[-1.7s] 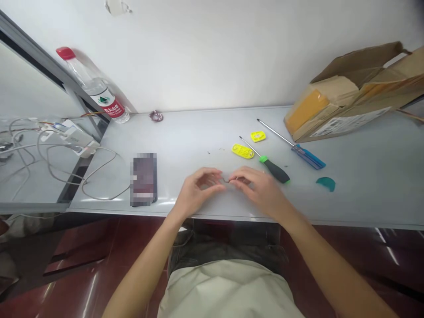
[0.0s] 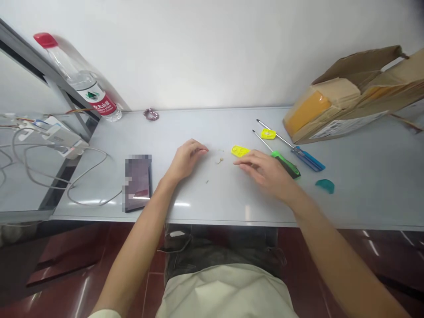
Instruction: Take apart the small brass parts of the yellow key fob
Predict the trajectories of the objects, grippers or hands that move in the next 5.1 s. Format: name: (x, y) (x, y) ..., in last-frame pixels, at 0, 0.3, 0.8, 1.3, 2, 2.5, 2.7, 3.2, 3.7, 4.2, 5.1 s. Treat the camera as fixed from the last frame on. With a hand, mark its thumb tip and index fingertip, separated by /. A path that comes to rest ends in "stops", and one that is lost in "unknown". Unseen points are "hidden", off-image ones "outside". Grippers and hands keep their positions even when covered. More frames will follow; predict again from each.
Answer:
thin brass contact strip: (221, 150) (221, 150) (223, 146) (226, 142) hidden hidden hidden (226, 189) (225, 190) (226, 190) (226, 187)
small brass terminal block: (235, 163) (230, 138) (232, 138) (235, 135) (238, 169) (238, 187) (247, 183) (258, 183) (241, 186) (228, 189) (230, 188)
left hand: (205, 151)/(208, 153) (205, 151)/(210, 148) (219, 149)/(220, 152) (223, 139)/(225, 142) (220, 175)/(225, 176) (221, 192)/(225, 194) (221, 192)/(224, 193) (222, 193)/(224, 191) (222, 192)/(225, 191) (222, 193)/(226, 192) (217, 189)/(227, 188)
right hand: (242, 166)/(235, 167) (231, 137)/(229, 138) (232, 143)/(229, 139) (234, 141)/(232, 137) (239, 170)/(236, 171) (240, 188)/(238, 190) (247, 185)/(245, 181) (255, 184)/(251, 181) (242, 187)/(237, 182) (233, 188)/(228, 190) (233, 189)/(230, 189)

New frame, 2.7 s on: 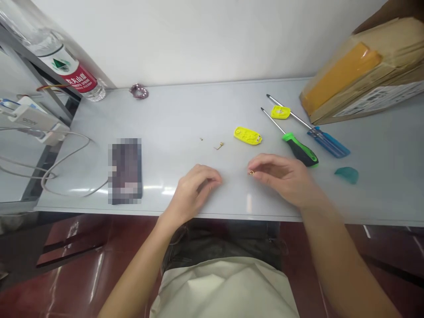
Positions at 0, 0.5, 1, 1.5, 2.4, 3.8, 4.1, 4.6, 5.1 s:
small brass terminal block: (251, 172) (264, 172) (243, 175) (228, 178) stops
left hand: (218, 182)/(222, 183) (220, 184)/(223, 182) (219, 183)/(223, 181) (220, 183)/(225, 182) (215, 180)/(226, 178) (222, 178)/(226, 176) (223, 177)/(226, 175) (219, 176)/(223, 179) (220, 176)/(222, 176)
right hand: (251, 175)/(248, 170) (261, 174)/(255, 170) (245, 177)/(238, 171) (233, 177)/(228, 180) stops

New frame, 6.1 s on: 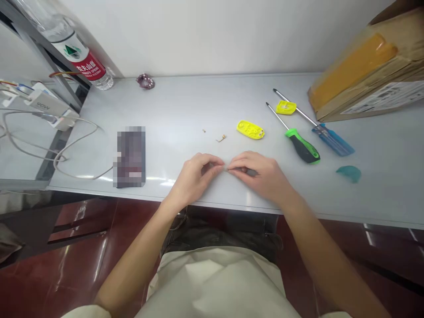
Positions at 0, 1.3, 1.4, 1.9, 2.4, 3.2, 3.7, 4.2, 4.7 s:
left hand: (221, 166)/(224, 165) (220, 167)/(224, 169) (219, 165)/(223, 166) (221, 195)/(223, 172) (222, 197)/(223, 173) (221, 194)/(225, 173) stops

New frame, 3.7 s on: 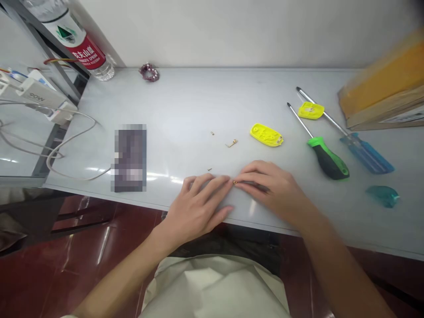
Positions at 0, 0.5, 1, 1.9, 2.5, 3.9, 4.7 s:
green and black screwdriver: (316, 143) (316, 143) (316, 143) (316, 143) (316, 143) (276, 208) (275, 210)
tiny screw: (209, 170) (209, 170) (209, 170) (209, 170) hidden (219, 179) (218, 181)
left hand: (229, 208)/(233, 182) (225, 207)/(230, 184) (226, 206)/(232, 184) (227, 207)/(233, 184) (207, 180)/(211, 167) (216, 179)/(215, 176) (217, 180)/(218, 178)
right hand: (243, 183)/(237, 183) (242, 184)/(237, 184) (242, 184)/(236, 184) (242, 183)/(235, 183) (269, 183)/(266, 175) (280, 216)/(270, 200) (278, 216)/(269, 202)

